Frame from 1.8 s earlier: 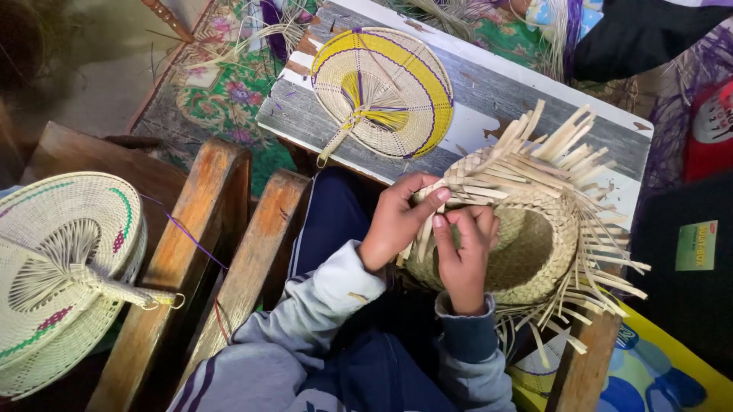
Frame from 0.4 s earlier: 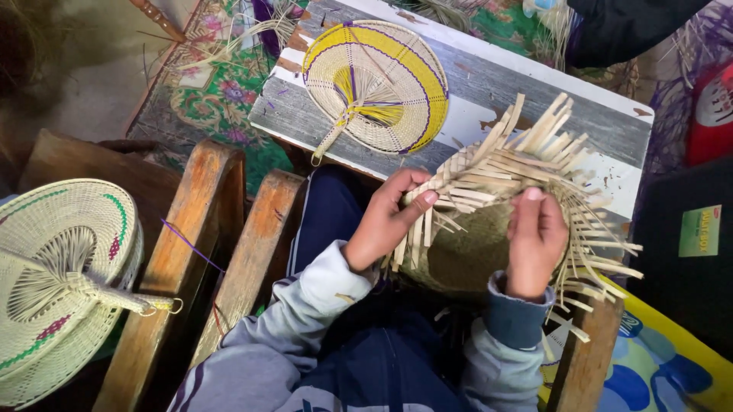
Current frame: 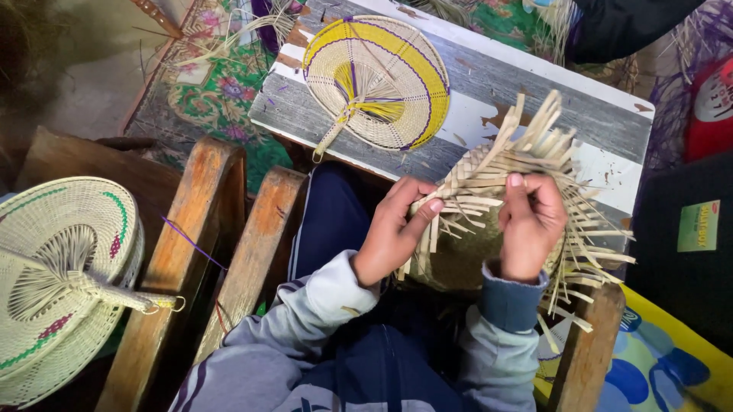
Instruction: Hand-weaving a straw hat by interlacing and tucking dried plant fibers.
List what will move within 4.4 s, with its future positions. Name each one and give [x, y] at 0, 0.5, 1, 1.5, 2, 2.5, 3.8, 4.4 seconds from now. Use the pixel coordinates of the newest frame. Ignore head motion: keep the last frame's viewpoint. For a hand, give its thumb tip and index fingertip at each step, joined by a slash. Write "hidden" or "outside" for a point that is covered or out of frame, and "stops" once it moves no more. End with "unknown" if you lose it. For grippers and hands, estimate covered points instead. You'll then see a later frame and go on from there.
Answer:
unfinished woven straw hat: [502, 215] [501, 213] [492, 211] [510, 215] [516, 225] [514, 226] [507, 216] [508, 212]
left hand: [440, 201]/[439, 193] [443, 180]/[433, 191] [446, 161]/[430, 170] [434, 146]/[435, 173] [444, 166]/[435, 190] [451, 183]/[450, 188] [444, 166]/[440, 178] [427, 153]/[427, 168]
right hand: [518, 175]/[512, 189] [512, 179]/[509, 189] [509, 158]/[501, 174] [478, 199]/[465, 205] [436, 210]/[434, 207] [449, 202]/[433, 207] [433, 210]/[439, 231] [418, 200]/[423, 217]

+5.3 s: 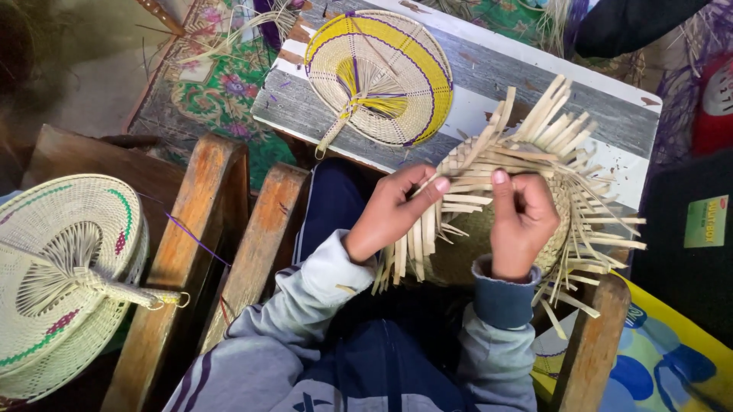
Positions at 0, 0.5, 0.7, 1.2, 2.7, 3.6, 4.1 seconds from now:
unfinished woven straw hat: [502, 208] [497, 199] [499, 201] [518, 216] [507, 105] [490, 112] [491, 117]
left hand: [446, 183]/[440, 190] [434, 164]/[428, 180] [442, 166]/[436, 182] [427, 161]/[442, 178] [400, 93]/[406, 92] [397, 105]/[396, 117] [385, 95]/[395, 110]
right hand: [499, 170]/[499, 191] [492, 180]/[488, 205] [506, 157]/[503, 185] [467, 208]/[440, 236] [406, 116]/[413, 122] [399, 132]/[417, 150] [395, 126]/[401, 138]

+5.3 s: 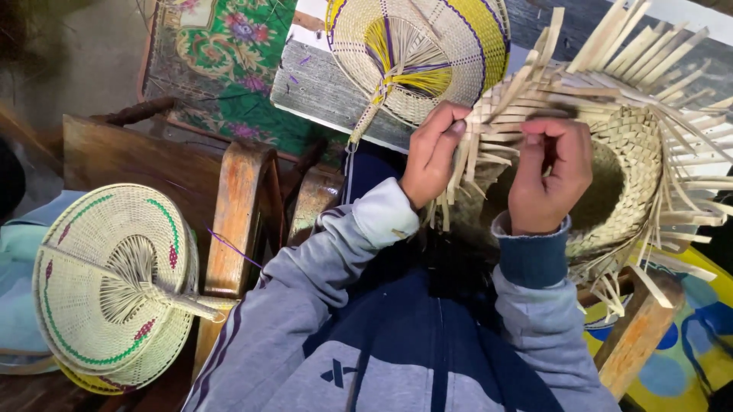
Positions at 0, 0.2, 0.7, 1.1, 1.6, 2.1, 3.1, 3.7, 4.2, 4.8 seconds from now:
unfinished woven straw hat: [570, 160] [573, 163] [577, 161] [573, 161] [568, 157] [559, 157] [570, 176] [558, 192] [561, 188] [569, 175]
left hand: [458, 120]/[472, 124] [457, 122]/[468, 126] [464, 125]/[475, 126] [464, 126]/[475, 126] [469, 123]/[472, 127] [457, 111]/[456, 124] [480, 132]/[492, 130] [492, 139]/[497, 139] [479, 129]/[492, 117] [477, 124]/[488, 110]
right hand: [539, 134]/[527, 128] [556, 130]/[552, 129] [584, 122]/[558, 129] [545, 130]/[553, 116] [533, 111]/[546, 118] [528, 104]/[537, 114] [535, 132]/[566, 137] [536, 138]/[552, 158] [549, 113]/[581, 100] [483, 160]/[489, 164]

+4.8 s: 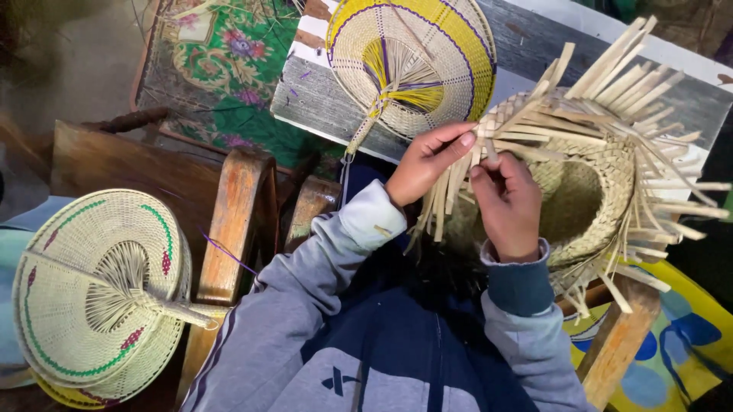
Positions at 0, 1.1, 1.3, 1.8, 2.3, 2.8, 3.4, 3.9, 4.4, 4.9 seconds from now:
unfinished woven straw hat: [554, 185] [533, 168] [532, 168] [535, 182] [538, 188] [543, 196] [540, 195] [547, 200] stops
left hand: [470, 138]/[480, 125] [447, 115]/[448, 127] [448, 115]/[447, 129] [446, 117]/[440, 132] [445, 114]/[442, 132] [452, 127]/[448, 140] [451, 122]/[449, 136] [457, 136]/[451, 158] [455, 134]/[453, 154] [456, 141]/[459, 154]
right hand: [475, 171]/[482, 175] [447, 149]/[451, 163] [447, 152]/[452, 164] [445, 158]/[449, 172] [449, 161]/[448, 174] [454, 165]/[455, 183] [441, 172]/[448, 186] [533, 158]/[534, 157] [515, 148]/[507, 154] [517, 145]/[523, 153]

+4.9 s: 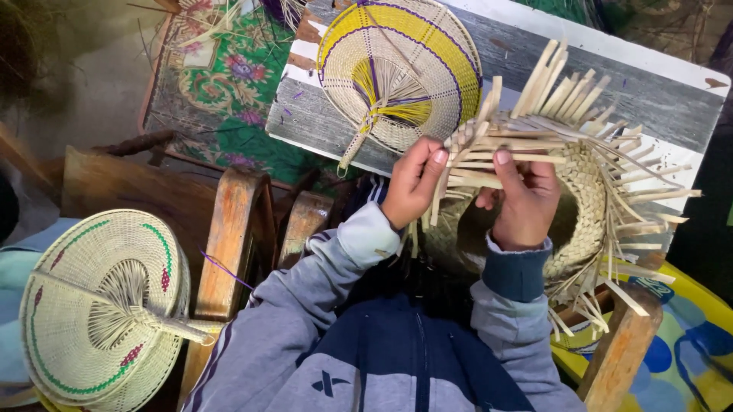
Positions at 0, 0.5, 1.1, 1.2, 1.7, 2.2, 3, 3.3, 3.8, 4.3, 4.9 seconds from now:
unfinished woven straw hat: [533, 199] [533, 201] [533, 206] [533, 207] [532, 204] [531, 199] [528, 192] [522, 188] [525, 187] [529, 180] [542, 189]
left hand: [439, 150]/[443, 163] [439, 147]/[442, 159] [439, 155]/[450, 159] [436, 154]/[450, 159] [455, 156]/[445, 176] [426, 148]/[442, 159] [445, 135]/[447, 131] [444, 130]/[445, 131] [444, 125]/[446, 132] [456, 111]/[455, 122] [464, 122]/[468, 134]
right hand: [500, 151]/[506, 160] [509, 155]/[507, 164] [507, 162]/[513, 158] [507, 160]/[516, 160] [517, 152]/[520, 159] [501, 186]/[500, 188] [444, 164]/[444, 176] [438, 172]/[439, 186] [437, 169]/[442, 182] [447, 159]/[450, 181] [471, 164]/[468, 188]

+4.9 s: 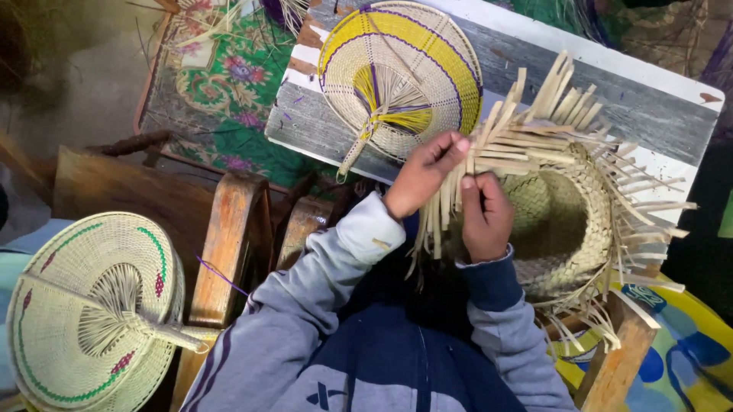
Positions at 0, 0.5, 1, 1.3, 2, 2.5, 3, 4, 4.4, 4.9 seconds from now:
unfinished woven straw hat: [541, 206] [544, 208] [531, 206] [529, 210] [564, 166] [547, 147] [531, 159] [542, 159] [546, 163] [548, 165]
left hand: [465, 138]/[468, 149] [464, 152]/[466, 146] [447, 150]/[456, 133] [452, 154]/[459, 138] [444, 158]/[453, 145] [444, 149]/[437, 121] [421, 133]/[412, 110] [418, 139]/[428, 145] [420, 151]/[440, 150] [426, 162]/[443, 160]
right hand: [471, 179]/[467, 202] [457, 185]/[460, 207] [444, 171]/[450, 156] [478, 179]/[454, 185] [451, 171]/[456, 176] [447, 169]/[450, 182] [424, 167]/[434, 183] [434, 180]/[442, 195] [460, 187]/[470, 188] [508, 160]/[525, 162]

